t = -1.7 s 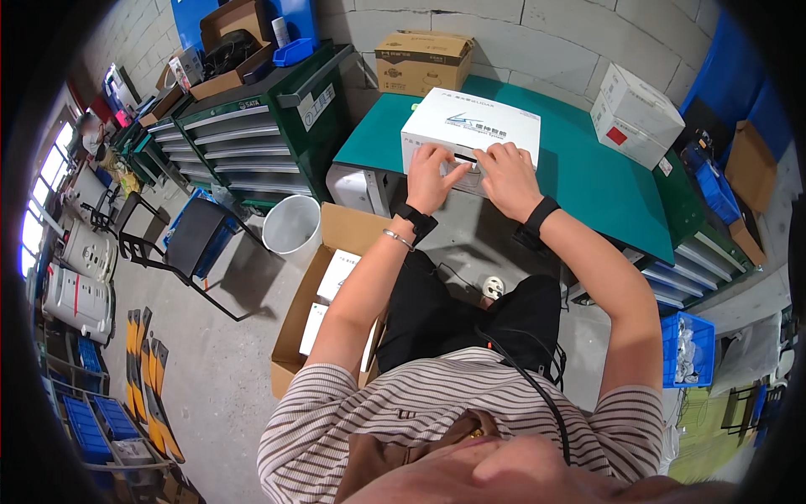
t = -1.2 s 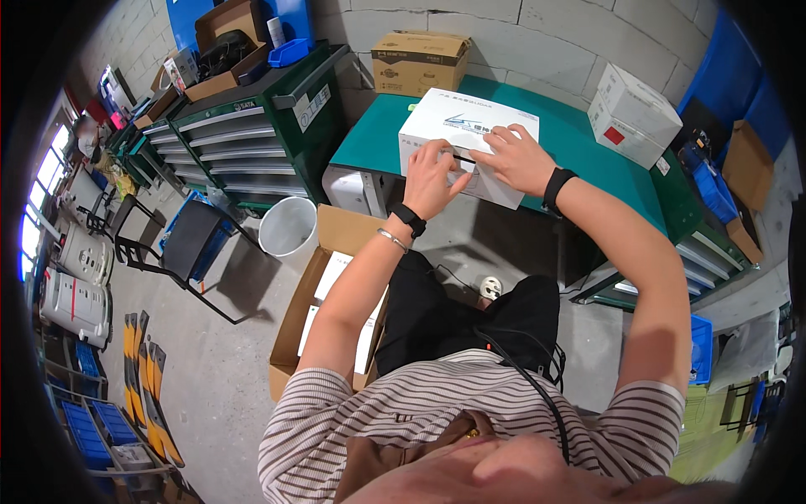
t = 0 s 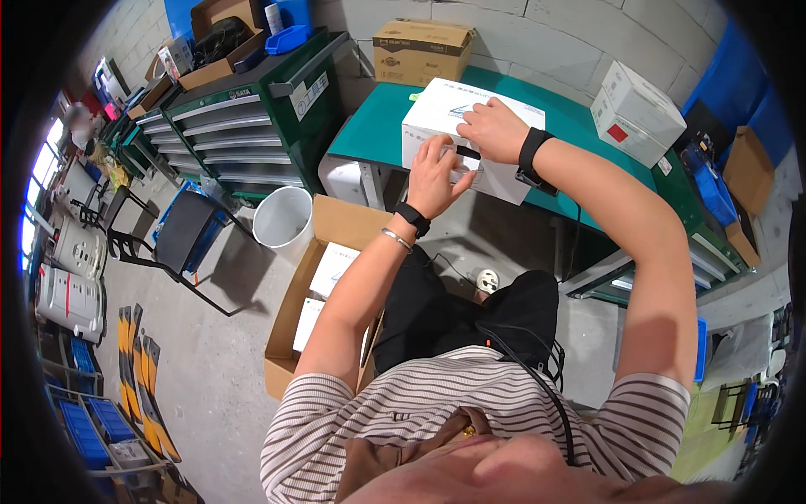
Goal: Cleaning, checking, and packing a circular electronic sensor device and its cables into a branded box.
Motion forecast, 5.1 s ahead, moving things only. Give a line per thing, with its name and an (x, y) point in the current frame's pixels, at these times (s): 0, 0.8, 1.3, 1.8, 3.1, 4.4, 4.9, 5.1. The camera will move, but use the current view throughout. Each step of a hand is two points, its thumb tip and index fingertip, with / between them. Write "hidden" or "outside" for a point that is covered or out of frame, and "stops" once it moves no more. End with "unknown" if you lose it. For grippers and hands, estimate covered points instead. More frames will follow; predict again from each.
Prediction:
black foam sheet: hidden hidden (478, 120) (478, 120) (476, 117) (654, 82) (655, 89) (646, 85)
left hand: (469, 173)/(453, 167) (469, 174)/(455, 167) (470, 171)/(454, 166) (458, 157)/(448, 142) (437, 154)/(424, 118) (423, 158)/(410, 126) (416, 164)/(405, 131) (411, 166)/(398, 134)
right hand: (480, 139)/(473, 135) (492, 171)/(470, 167) (520, 85)/(506, 59) (500, 106)/(518, 92) (523, 160)/(531, 136) (668, 130)/(676, 120) (673, 117)/(677, 103) (661, 115)/(669, 100)

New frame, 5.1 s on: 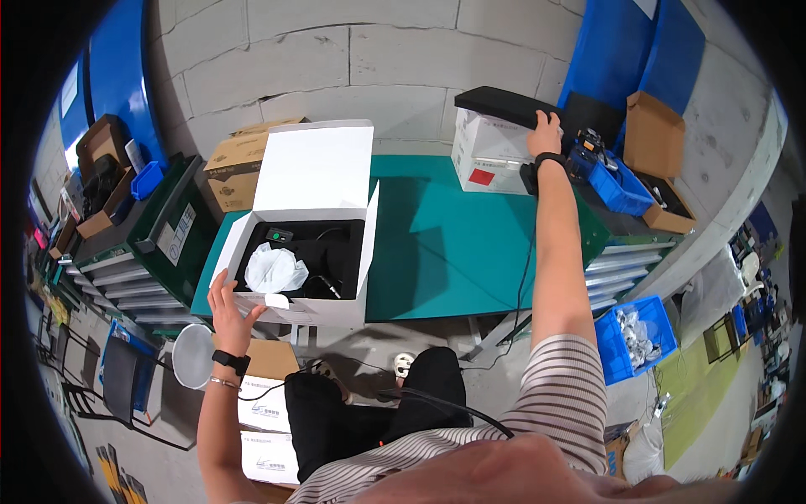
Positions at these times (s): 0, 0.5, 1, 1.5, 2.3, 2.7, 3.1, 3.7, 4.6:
white branded cardboard box: (302, 265) (318, 259) (318, 260) (317, 261) (320, 258) (319, 254) (315, 257) (312, 258) (310, 269)
black foam sheet: (506, 106) (502, 103) (488, 113) stops
small black interface box with short cable: (280, 236) (280, 236) (280, 236) (280, 236) (287, 230) (292, 227) (287, 229) (271, 168) (428, 188)
left hand: (260, 308)/(234, 284) (270, 296)/(244, 272) (276, 298)/(247, 275) (276, 299)/(249, 280) (277, 297)/(249, 277) (280, 295)/(251, 273) (275, 297)/(246, 276) (270, 300)/(244, 279) (268, 306)/(241, 282)
right hand: (533, 132)/(538, 111) (525, 116)/(535, 94) (316, 243)/(315, 224) (296, 239)/(326, 243) (290, 232)/(313, 225) (296, 230)/(313, 238) (293, 234)/(311, 233) (286, 185)/(325, 169) (427, 195)/(442, 195)

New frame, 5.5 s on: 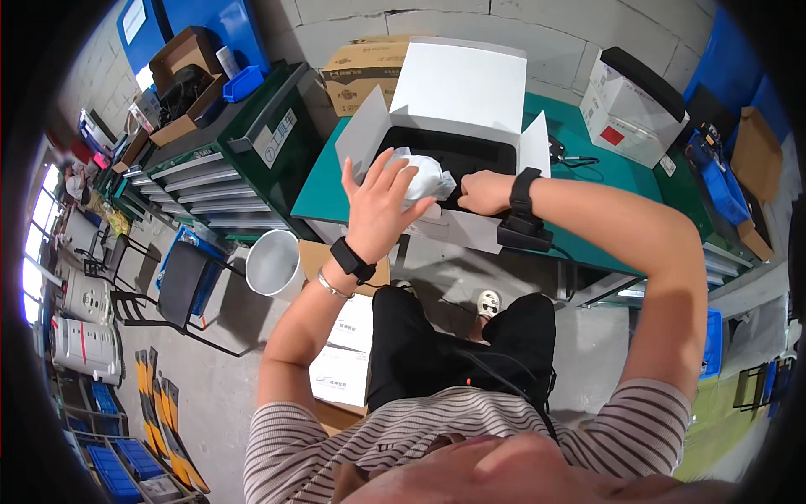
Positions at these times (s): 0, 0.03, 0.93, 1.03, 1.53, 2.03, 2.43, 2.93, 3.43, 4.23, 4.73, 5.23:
round sensor with coiled black cable: hidden hidden hidden hidden (424, 174) (423, 169) (425, 165) (423, 172) (419, 179) (408, 127) (483, 120) (583, 205)
white plastic bag: (426, 178) (426, 178) (422, 168) (421, 170) (424, 172) (419, 167) (422, 162) (422, 171) (418, 178) (408, 127) (475, 117) (578, 204)
left hand: (425, 202)/(414, 172) (425, 199)/(418, 171) (428, 203)/(416, 172) (427, 199)/(415, 168) (413, 183)/(405, 157) (420, 191)/(409, 149) (419, 198)/(416, 146) (406, 201)/(425, 149) (406, 210)/(415, 160) (402, 150)/(417, 87) (461, 142)/(484, 66) (577, 223)/(587, 174)
right hand: (457, 206)/(466, 195) (457, 208)/(467, 194) (476, 192)/(472, 181) (474, 195)/(470, 181) (461, 193)/(447, 169) (446, 154)/(441, 151) (445, 145)/(438, 139) (452, 159)/(447, 151) (450, 169)/(444, 156) (477, 107)/(467, 111) (552, 124)/(536, 115) (620, 201)/(613, 197)

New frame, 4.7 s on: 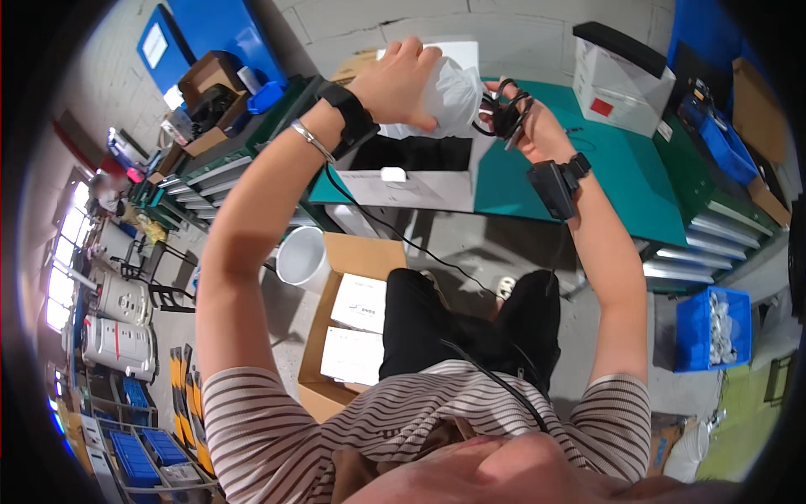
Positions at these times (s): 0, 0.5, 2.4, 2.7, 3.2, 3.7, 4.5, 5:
white branded cardboard box: (409, 164) (409, 164) (359, 143) stops
round sensor with coiled black cable: (443, 98) (573, 173) (577, 175) (577, 175) (577, 175) (565, 174) stops
white plastic bag: (441, 98) (567, 172) (568, 170) (568, 170) (568, 171) (545, 172) (409, 73) (373, 122)
left hand: (427, 118)/(436, 55) (563, 188)/(569, 141) (353, 168)/(354, 155) (467, 178)/(461, 159) (530, 188)/(529, 184) (496, 170)/(487, 176) (334, 62)/(333, 56) (380, 135)/(371, 142)
right hand: (509, 93)/(495, 88) (614, 168)/(606, 165) (607, 186)/(606, 179) (606, 184)/(606, 174) (604, 189)/(604, 179) (608, 189)/(602, 172) stops

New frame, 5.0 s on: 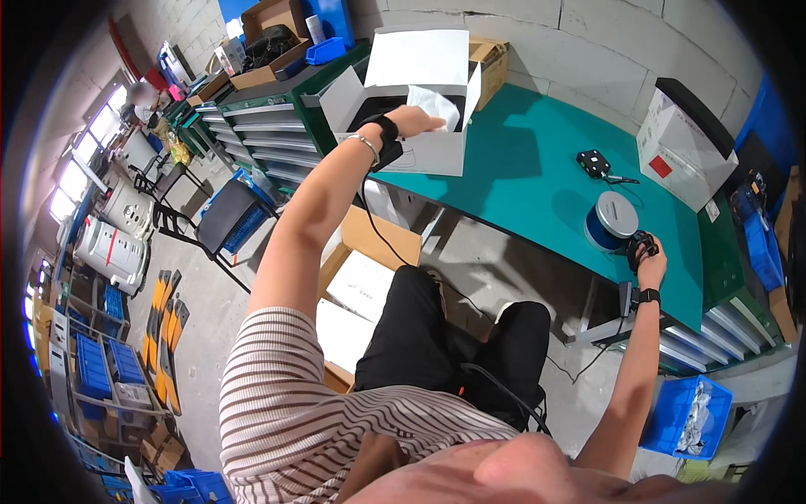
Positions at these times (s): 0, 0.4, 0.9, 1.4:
left hand: (436, 123)/(424, 127) (518, 159)/(516, 154) (481, 128)/(475, 127) (486, 103)/(480, 104)

